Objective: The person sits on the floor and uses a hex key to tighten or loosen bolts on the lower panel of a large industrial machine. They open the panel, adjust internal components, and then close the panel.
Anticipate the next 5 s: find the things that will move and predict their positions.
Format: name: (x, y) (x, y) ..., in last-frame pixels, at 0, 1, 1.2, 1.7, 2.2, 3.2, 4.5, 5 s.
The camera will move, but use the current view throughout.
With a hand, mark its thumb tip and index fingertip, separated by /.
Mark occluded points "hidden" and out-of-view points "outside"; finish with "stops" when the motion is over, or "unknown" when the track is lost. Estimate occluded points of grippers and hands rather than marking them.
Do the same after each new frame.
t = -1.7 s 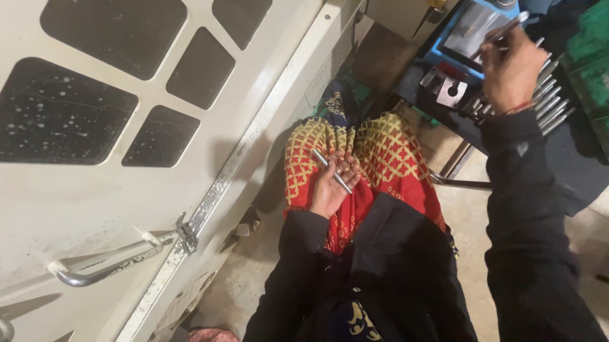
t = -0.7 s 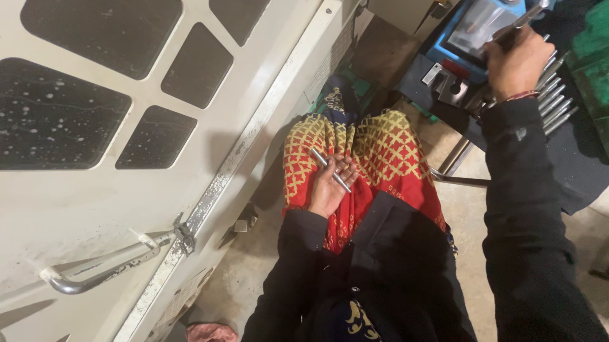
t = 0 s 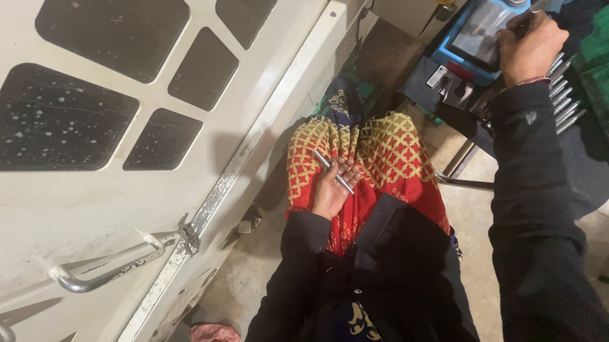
shiny steel rod: (334, 172) (338, 170) (338, 171) (341, 160) (416, 99) (346, 169) (351, 179) (343, 175)
shiny steel rod: (523, 23) (427, 89) (412, 101) (348, 160) (423, 99) (351, 164) (356, 168) (358, 168)
metal gauge plate with keyhole slot: (459, 94) (459, 94) (459, 94) (459, 94) (459, 94) hidden hidden (340, 183)
left hand: (335, 156)/(343, 155) (333, 154)/(345, 151) (331, 156)/(345, 149) (338, 159)/(348, 145) (343, 161)/(360, 151) (338, 168)/(349, 148) (340, 162)/(349, 162) (338, 162)/(348, 167)
right hand: (504, 32)/(511, 25) (421, 89)/(423, 90) (397, 108)/(396, 112) (343, 180)/(348, 163) (409, 105)/(411, 107) (350, 179)/(356, 157) (344, 185)/(347, 177) (352, 179)/(351, 169)

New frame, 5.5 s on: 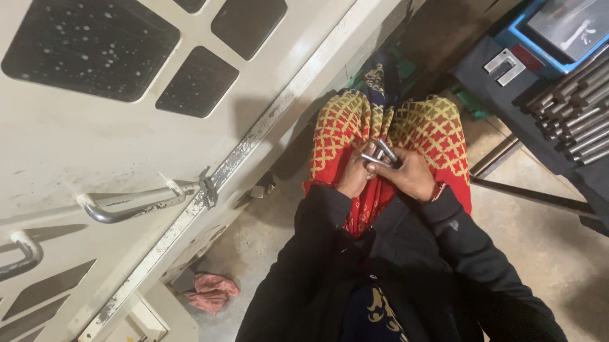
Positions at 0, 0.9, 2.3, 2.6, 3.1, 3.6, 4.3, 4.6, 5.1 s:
shiny steel rod: (377, 161) (381, 159) (489, 126) hidden hidden hidden hidden hidden hidden
shiny steel rod: (388, 152) (388, 153) (494, 132) hidden hidden hidden hidden hidden hidden
metal gauge plate with keyhole slot: hidden hidden (373, 156) (373, 155) (376, 153) (376, 153) (506, 96) stops
left hand: (370, 141)/(379, 142) (371, 137)/(382, 137) (371, 136)/(380, 142) (373, 134)/(382, 141) (375, 133)/(382, 138) (375, 134)/(384, 137) (378, 140)/(392, 137) stops
right hand: (371, 165)/(377, 158) (371, 166)/(379, 160) (493, 118)/(489, 108) outside outside (491, 120)/(477, 115) (510, 104)/(494, 100) (505, 105)/(502, 102) (525, 102)/(550, 90)

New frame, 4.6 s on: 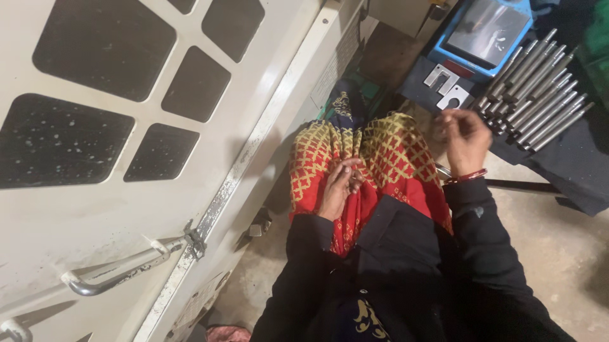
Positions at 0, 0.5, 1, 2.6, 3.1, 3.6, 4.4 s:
shiny steel rod: hidden hidden (523, 74) (592, 19) (603, 14) (414, 159) (335, 180)
shiny steel rod: hidden hidden (534, 68) (598, 17) (608, 10) (420, 164) (341, 179)
left hand: (351, 163)/(361, 157) (351, 165)/(360, 158) (351, 164)/(360, 157) (353, 162)/(365, 158) (353, 163)/(364, 157) (351, 163)/(365, 160) (335, 154)/(342, 150)
right hand: (452, 109)/(450, 107) (471, 103)/(489, 90) (511, 88)/(517, 81) outside outside (413, 154)/(410, 152) (553, 48)/(569, 29)

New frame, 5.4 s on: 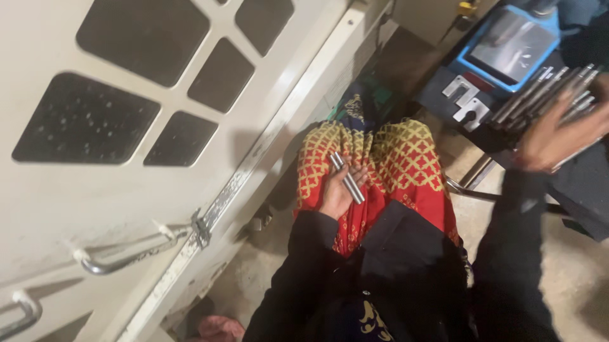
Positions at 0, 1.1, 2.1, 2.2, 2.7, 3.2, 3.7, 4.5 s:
shiny steel rod: (345, 178) (356, 175) (368, 179) (369, 180) (362, 182) (360, 201) (350, 197) (341, 172)
shiny steel rod: (350, 176) (362, 173) (374, 178) (374, 178) (367, 182) (364, 202) (355, 196) (347, 171)
left hand: (347, 160)/(351, 150) (364, 177)/(372, 169) (363, 182)/(380, 171) (361, 182)/(382, 172) (357, 173)/(373, 182) (359, 167)/(367, 169) (358, 166)/(367, 161) (340, 158)/(347, 152)

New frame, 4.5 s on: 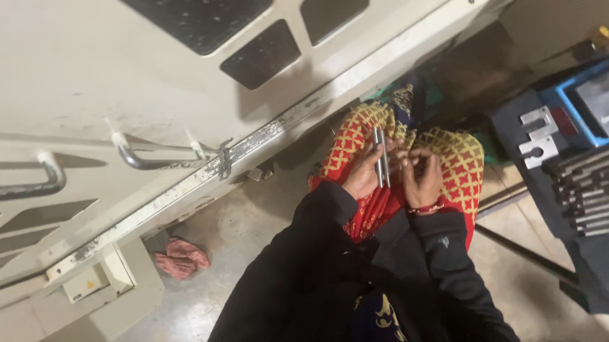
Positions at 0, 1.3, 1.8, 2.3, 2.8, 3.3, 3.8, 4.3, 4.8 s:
shiny steel rod: (378, 157) (261, 165) (270, 155) (282, 133) (287, 134) hidden hidden hidden (73, 219)
shiny steel rod: (384, 158) (429, 148) (424, 150) (417, 130) (318, 157) (228, 152) (163, 136) (151, 145) (145, 153)
left hand: (383, 143)/(392, 139) (252, 168)/(288, 150) (279, 137)/(279, 118) (295, 127)/(286, 112) (297, 120)/(289, 108) (213, 124)/(194, 119) (265, 113)/(249, 99) (214, 204)/(227, 171) outside
right hand: (401, 157)/(410, 149) (426, 141)/(419, 139) (423, 141)/(416, 145) (431, 130)/(417, 129) (309, 165)/(295, 159) (209, 170)/(194, 161) (142, 146)/(148, 143) (138, 164)/(125, 163) (136, 170)/(121, 171)

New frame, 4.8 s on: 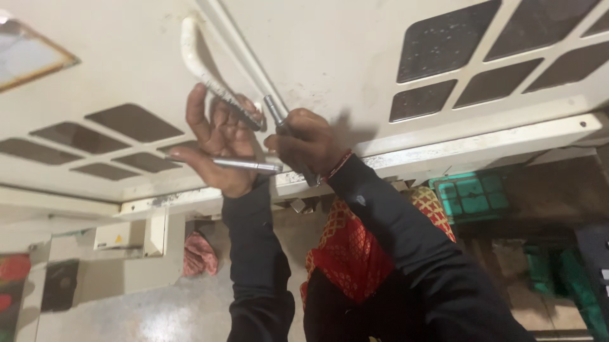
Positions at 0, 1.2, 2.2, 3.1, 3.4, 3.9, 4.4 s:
shiny steel rod: (289, 139) (273, 149) stops
left hand: (169, 149)/(198, 85) (159, 163)/(147, 103) (159, 172)/(161, 111) (164, 171)/(159, 110) (166, 169)/(173, 112) (170, 167)/(174, 108) (176, 163)/(190, 105)
right hand: (273, 148)/(270, 143) (261, 161)/(252, 149) (262, 160)/(250, 151) (259, 156)/(246, 151) (263, 158)/(250, 151) (265, 156)/(252, 152) (265, 155)/(257, 153)

